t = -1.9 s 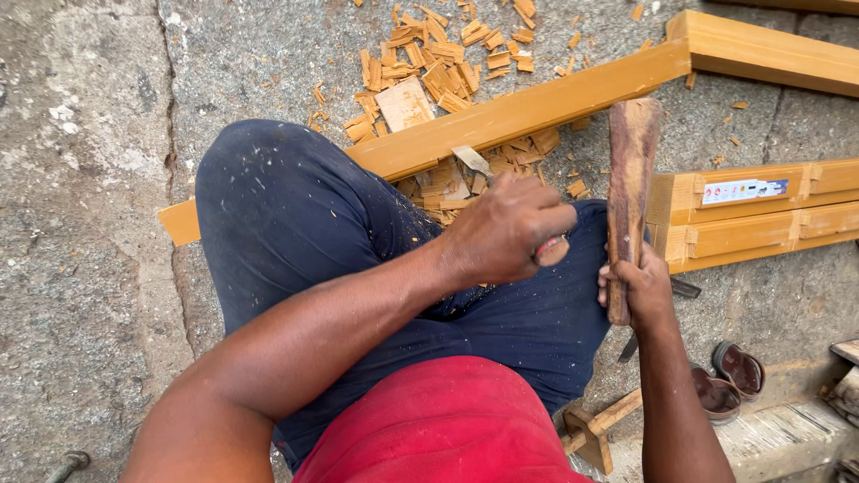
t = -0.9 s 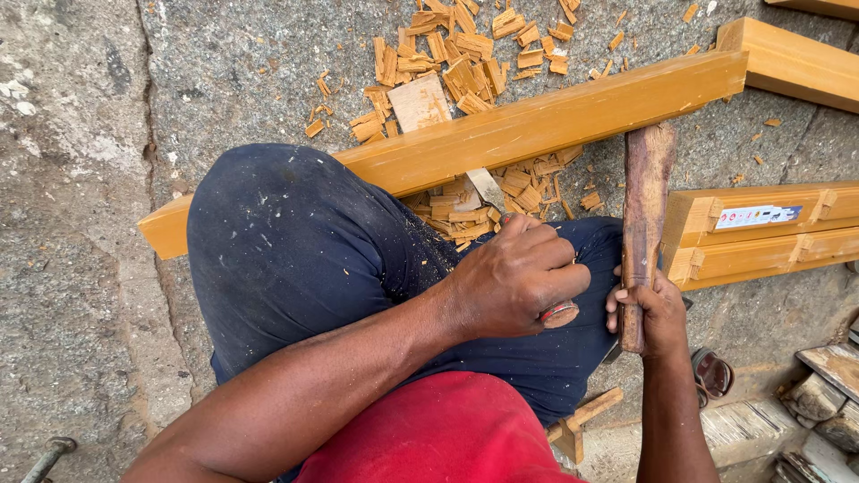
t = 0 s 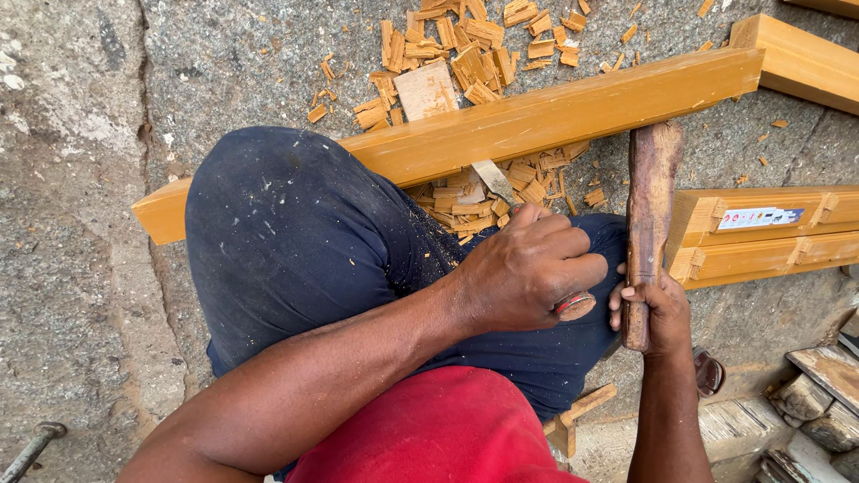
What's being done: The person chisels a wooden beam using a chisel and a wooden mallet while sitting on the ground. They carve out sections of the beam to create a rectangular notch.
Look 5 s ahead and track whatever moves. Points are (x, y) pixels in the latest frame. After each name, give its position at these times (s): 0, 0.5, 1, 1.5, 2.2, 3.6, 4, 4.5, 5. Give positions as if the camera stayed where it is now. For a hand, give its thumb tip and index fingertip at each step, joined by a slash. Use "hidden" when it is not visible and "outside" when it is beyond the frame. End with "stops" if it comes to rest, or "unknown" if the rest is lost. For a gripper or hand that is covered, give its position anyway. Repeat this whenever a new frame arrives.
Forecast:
wooden-handled chisel with metal ring: (529, 237) (534, 235) (530, 237) (541, 230) (545, 224) (527, 220) (558, 214) (516, 194) (503, 166)
club-shaped wooden mallet: (648, 231) (657, 235) (670, 315) (785, 318) (712, 271) (662, 266) (704, 292) (732, 423) (663, 333)
left hand: (587, 305)/(574, 282) (596, 285)/(581, 275) (595, 281)/(595, 264) (616, 263)/(605, 257) (614, 258)/(627, 235) (590, 254)/(599, 248) (559, 218)/(597, 203) (516, 210)/(529, 215) (520, 197)/(533, 185)
right hand: (632, 291)/(623, 269) (627, 301)/(625, 275) (610, 402)/(638, 348) (639, 403)/(670, 359) (637, 392)/(650, 352) (617, 379)/(632, 336) (608, 398)/(658, 354) outside/(731, 444) (625, 418)/(663, 371)

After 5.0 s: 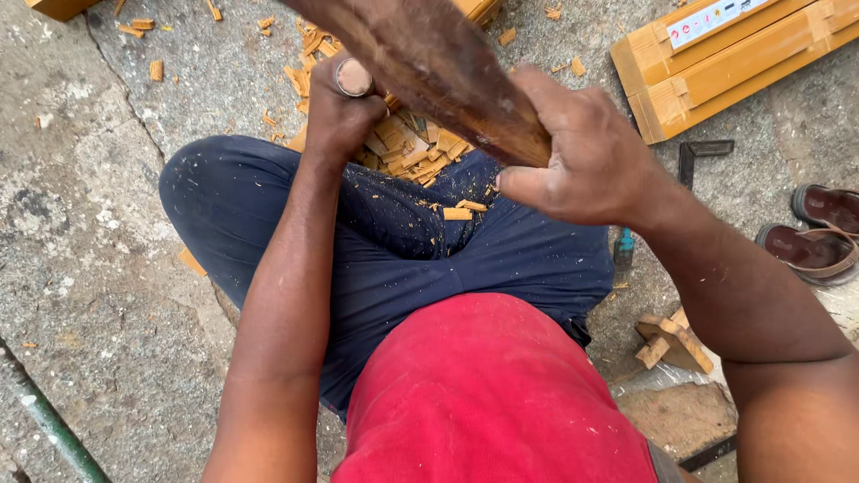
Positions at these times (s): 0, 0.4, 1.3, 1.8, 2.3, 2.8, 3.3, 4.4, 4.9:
wooden-handled chisel with metal ring: (356, 81) (355, 85) (362, 70) (376, 71) (378, 56) (390, 71) (378, 54) (365, 78) (362, 74)
club-shaped wooden mallet: (436, 74) (399, 74) (551, 126) (526, 98) (493, 77) (460, 80) (469, 73) (401, 78) (655, 130)
left hand: (392, 96)/(390, 82) (395, 94)/(390, 78) (392, 93)/(383, 80) (397, 89)/(394, 80) (397, 77)/(394, 63) (409, 73)/(410, 54) (390, 73)/(389, 63) (402, 68)/(394, 53) (389, 98)/(380, 83)
right hand: (510, 175)/(510, 117) (494, 173)/(491, 127) (561, 212)/(559, 183) (555, 216)/(550, 153) (536, 181)/(542, 115) (509, 198)/(506, 126) (500, 182)/(503, 115) (470, 174)/(475, 121) (633, 208)/(644, 198)

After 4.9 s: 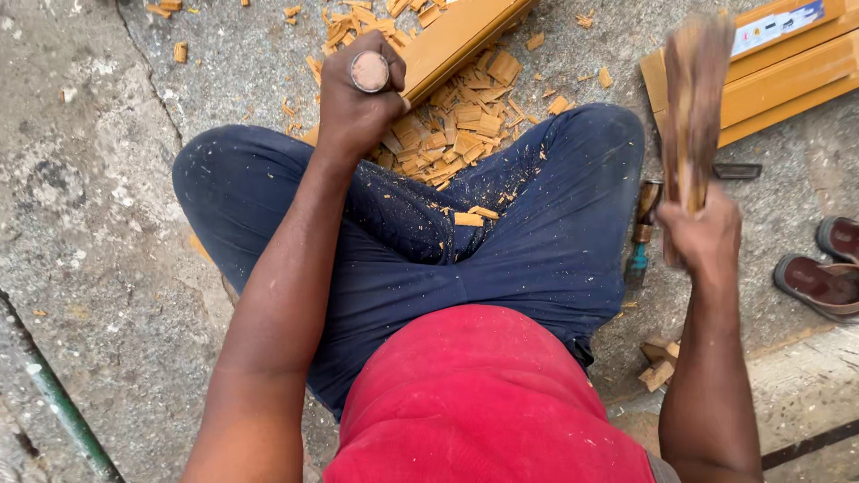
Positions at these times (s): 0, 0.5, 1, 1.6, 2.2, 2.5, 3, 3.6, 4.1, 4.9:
wooden-handled chisel with metal ring: (373, 76) (346, 90) hidden hidden hidden hidden hidden hidden hidden hidden
club-shaped wooden mallet: (691, 127) (648, 217) (716, 169) stops
left hand: (400, 99)/(390, 84) (378, 107)/(357, 90) (392, 122)/(387, 102) (402, 121)/(395, 94) (408, 107)/(398, 71) (415, 105)/(406, 66) (413, 106)/(403, 70) (405, 104)/(396, 70) (402, 104)/(393, 70) unknown
right hand: (664, 211)/(677, 200) (634, 256)/(638, 251) (280, 133)/(277, 27) (282, 130)/(330, 77) (264, 106)/(280, 31) (288, 114)/(349, 102) (298, 118)/(361, 104) (306, 91)/(347, 105) (277, 105)/(268, 7) (295, 113)/(352, 83)

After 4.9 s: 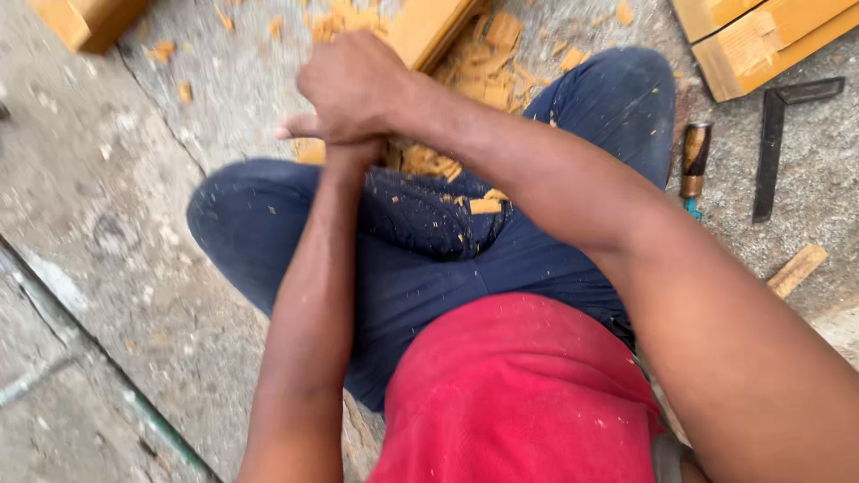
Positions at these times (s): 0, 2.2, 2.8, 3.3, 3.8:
right hand: (252, 139)/(308, 95) (303, 121)/(334, 83) (264, 125)/(285, 81) (239, 127)/(252, 81) unknown

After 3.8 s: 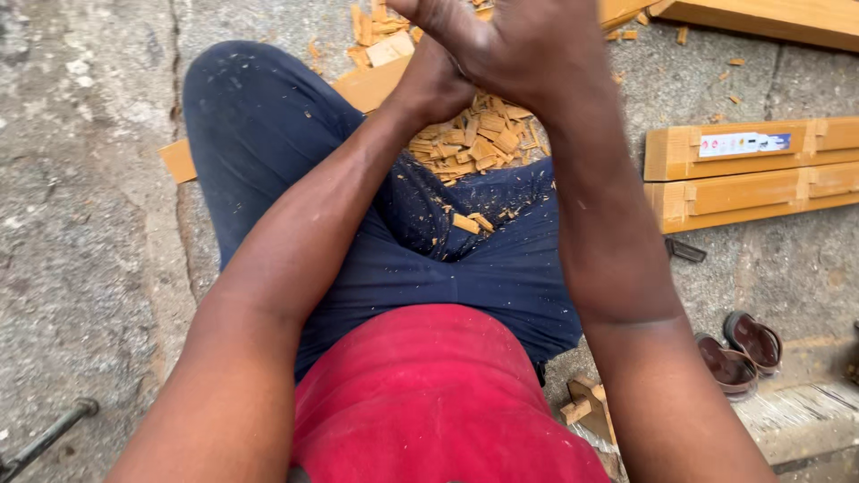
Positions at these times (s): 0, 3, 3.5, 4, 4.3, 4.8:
left hand: (482, 70)/(489, 42) (456, 70)/(463, 28) (462, 70)/(466, 31) (458, 70)/(459, 39) (461, 83)/(462, 57) (433, 83)/(433, 55)

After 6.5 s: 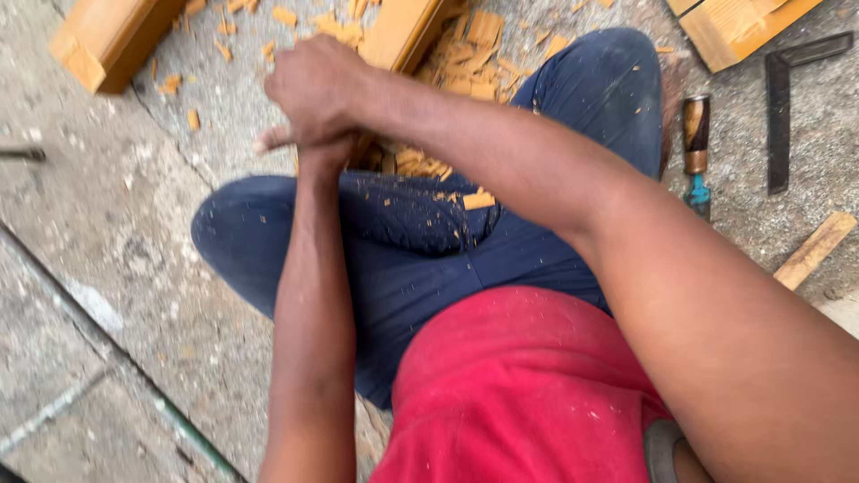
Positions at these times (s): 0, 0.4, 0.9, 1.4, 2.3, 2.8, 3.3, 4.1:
left hand: (368, 98)/(348, 67) (369, 108)/(344, 72) (370, 109)/(353, 80) (376, 99)/(361, 69) (379, 89)/(363, 57) (380, 87)/(362, 49) (381, 86)/(361, 45) (369, 19)/outside
right hand: (256, 156)/(308, 100) (170, 161)/(175, 61) (182, 175)/(198, 92) (206, 163)/(240, 88) (257, 132)/(296, 80) unknown

